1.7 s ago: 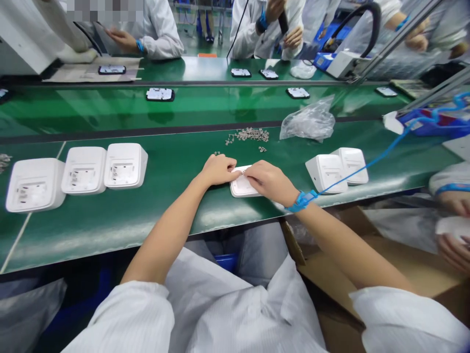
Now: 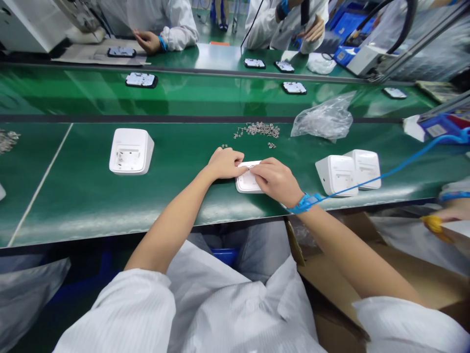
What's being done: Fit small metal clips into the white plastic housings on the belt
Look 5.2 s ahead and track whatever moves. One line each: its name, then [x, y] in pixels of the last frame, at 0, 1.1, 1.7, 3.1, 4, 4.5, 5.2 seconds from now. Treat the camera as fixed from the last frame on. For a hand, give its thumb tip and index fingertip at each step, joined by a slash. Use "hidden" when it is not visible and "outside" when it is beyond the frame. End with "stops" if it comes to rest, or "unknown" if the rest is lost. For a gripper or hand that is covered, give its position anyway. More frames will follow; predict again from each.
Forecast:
white plastic housing: [252, 177] [254, 178] [166, 158] stops
white plastic housing: [338, 176] [338, 176] [327, 176] [249, 174] stops
left hand: [245, 169]/[234, 167] [243, 173]/[233, 173] [192, 162]/[188, 171] [233, 168]/[225, 170] [230, 164]/[227, 167] [236, 170]/[227, 168] [236, 170]/[228, 167]
right hand: [257, 173]/[249, 174] [276, 165]/[270, 160] [297, 171]/[304, 176] [219, 144]/[217, 146] [238, 166]/[239, 170] [245, 165]/[239, 166] [244, 166]/[241, 169]

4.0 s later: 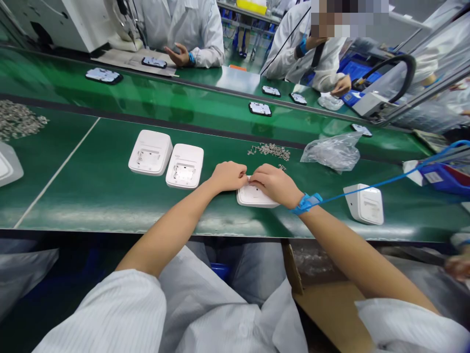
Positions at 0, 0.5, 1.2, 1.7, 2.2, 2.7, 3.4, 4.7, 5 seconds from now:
white plastic housing: [257, 193] [257, 192] [257, 192] [255, 192] [256, 192] [256, 192] [256, 192] [173, 162] [163, 160]
left hand: [242, 178]/[238, 181] [247, 185]/[239, 182] [247, 186]/[239, 181] [247, 184]/[239, 182] [247, 185]/[240, 181] [250, 185]/[241, 180] [250, 186]/[241, 181] [160, 168]/[150, 174] [229, 157]/[222, 164]
right hand: [250, 182]/[250, 185] [257, 182]/[251, 182] [256, 183]/[252, 185] [257, 182]/[253, 182] [258, 183]/[256, 174] [256, 183]/[253, 174] [257, 183]/[253, 170] [271, 172]/[272, 166] [301, 175]/[302, 171]

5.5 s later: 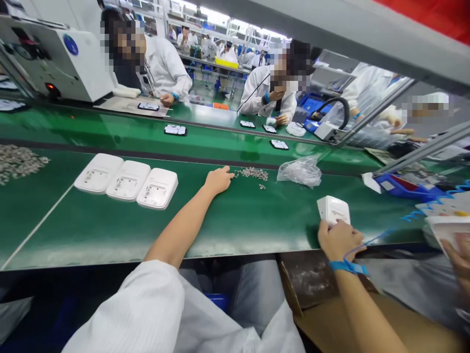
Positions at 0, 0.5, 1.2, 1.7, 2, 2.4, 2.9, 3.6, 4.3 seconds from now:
white plastic housing: [334, 213] [286, 222] [251, 211] stops
left hand: [229, 180]/[235, 178] [226, 178]/[226, 179] [218, 178]/[220, 178] [215, 169]/[218, 170] [216, 171]/[222, 168] [224, 184]/[231, 187] [235, 194]/[233, 199] [236, 198]/[231, 205] [240, 204]/[231, 204]
right hand: [325, 221]/[335, 220] [260, 215]/[265, 211] [241, 176]/[238, 178] [239, 174]/[239, 178] [256, 166]/[254, 163] [256, 188]/[253, 192] [244, 203]/[244, 206] [243, 202]/[245, 204] [250, 203]/[246, 207]

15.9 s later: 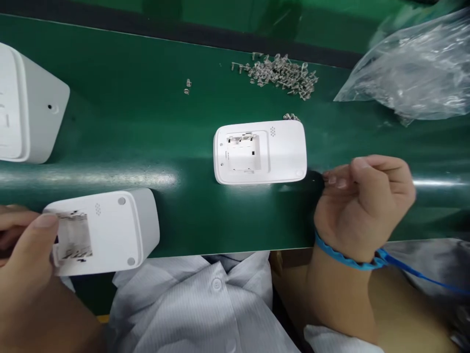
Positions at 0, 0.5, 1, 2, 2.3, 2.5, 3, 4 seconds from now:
white plastic housing: hidden [94, 240] [110, 232] [97, 228] [98, 228] [98, 228] [99, 228] [109, 225]

